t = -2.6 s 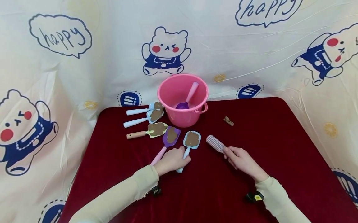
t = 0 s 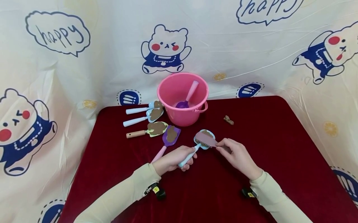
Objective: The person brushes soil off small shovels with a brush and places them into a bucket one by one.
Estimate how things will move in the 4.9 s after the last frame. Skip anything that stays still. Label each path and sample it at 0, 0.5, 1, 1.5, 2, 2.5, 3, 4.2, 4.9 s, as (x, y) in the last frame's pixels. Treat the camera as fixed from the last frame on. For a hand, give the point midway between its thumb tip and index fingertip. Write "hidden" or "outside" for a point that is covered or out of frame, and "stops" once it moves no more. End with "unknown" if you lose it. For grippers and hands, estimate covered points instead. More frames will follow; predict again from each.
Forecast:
brown soil clump: (205, 133) (204, 141) (205, 132) (205, 133) (205, 131) (202, 137) (202, 134) (206, 130) (204, 132)

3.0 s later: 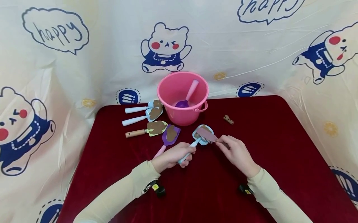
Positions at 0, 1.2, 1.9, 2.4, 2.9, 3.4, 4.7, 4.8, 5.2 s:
brown soil clump: (202, 133) (206, 130) (204, 131) (206, 130) (205, 132) hidden (207, 128) stops

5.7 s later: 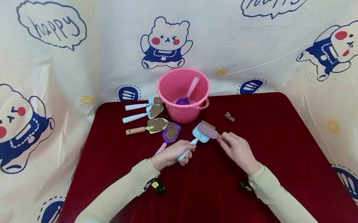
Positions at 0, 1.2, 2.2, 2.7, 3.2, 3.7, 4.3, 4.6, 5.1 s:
pink scrub brush: (211, 133) (210, 138) (219, 131) (226, 129) (220, 136) (216, 139) (216, 140) (215, 140) (222, 133)
brown soil clump: (209, 125) (211, 128) (213, 132) stops
right hand: (213, 142) (214, 146) (220, 141) (226, 138) (222, 142) (215, 145) (214, 144) (213, 145) (220, 140)

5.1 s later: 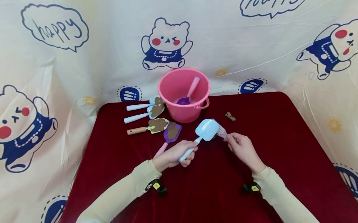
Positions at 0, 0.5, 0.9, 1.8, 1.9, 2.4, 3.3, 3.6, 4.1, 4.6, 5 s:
light blue shovel: (201, 138) (201, 137) (201, 136) (204, 137) (204, 138) (201, 138) (193, 125) (179, 106) (175, 96) (177, 92) (174, 96)
pink scrub brush: (222, 133) (218, 138) (216, 140) (211, 141) (219, 137) (217, 138) (227, 128) (228, 129) (228, 132) stops
left hand: (191, 148) (193, 148) (192, 147) (194, 147) (193, 147) (191, 147) (180, 136) (169, 117) (164, 99) (165, 95) (171, 94)
right hand: (220, 139) (217, 144) (217, 146) (212, 144) (215, 140) (216, 143) (228, 137) (230, 138) (230, 141) stops

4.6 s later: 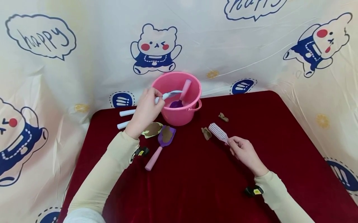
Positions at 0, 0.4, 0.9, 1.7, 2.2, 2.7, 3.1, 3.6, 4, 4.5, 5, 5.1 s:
light blue shovel: (168, 95) (165, 99) (167, 101) stops
pink scrub brush: (220, 134) (219, 135) (217, 136) (212, 137) (210, 141) (209, 141) (208, 141) (198, 140) (198, 142) (201, 139) (201, 140) (198, 142)
purple shovel with pink handle: (162, 144) (162, 144) (162, 144) (162, 144) (160, 144) (163, 146) (169, 148) (178, 145) (182, 143) stops
left hand: (155, 99) (162, 98) (166, 101) (161, 135) (154, 153) (154, 154) (162, 156) (174, 155) (179, 152) stops
right hand: (222, 142) (221, 143) (219, 143) (214, 146) (211, 149) (211, 150) (210, 148) (201, 144) (201, 148) stops

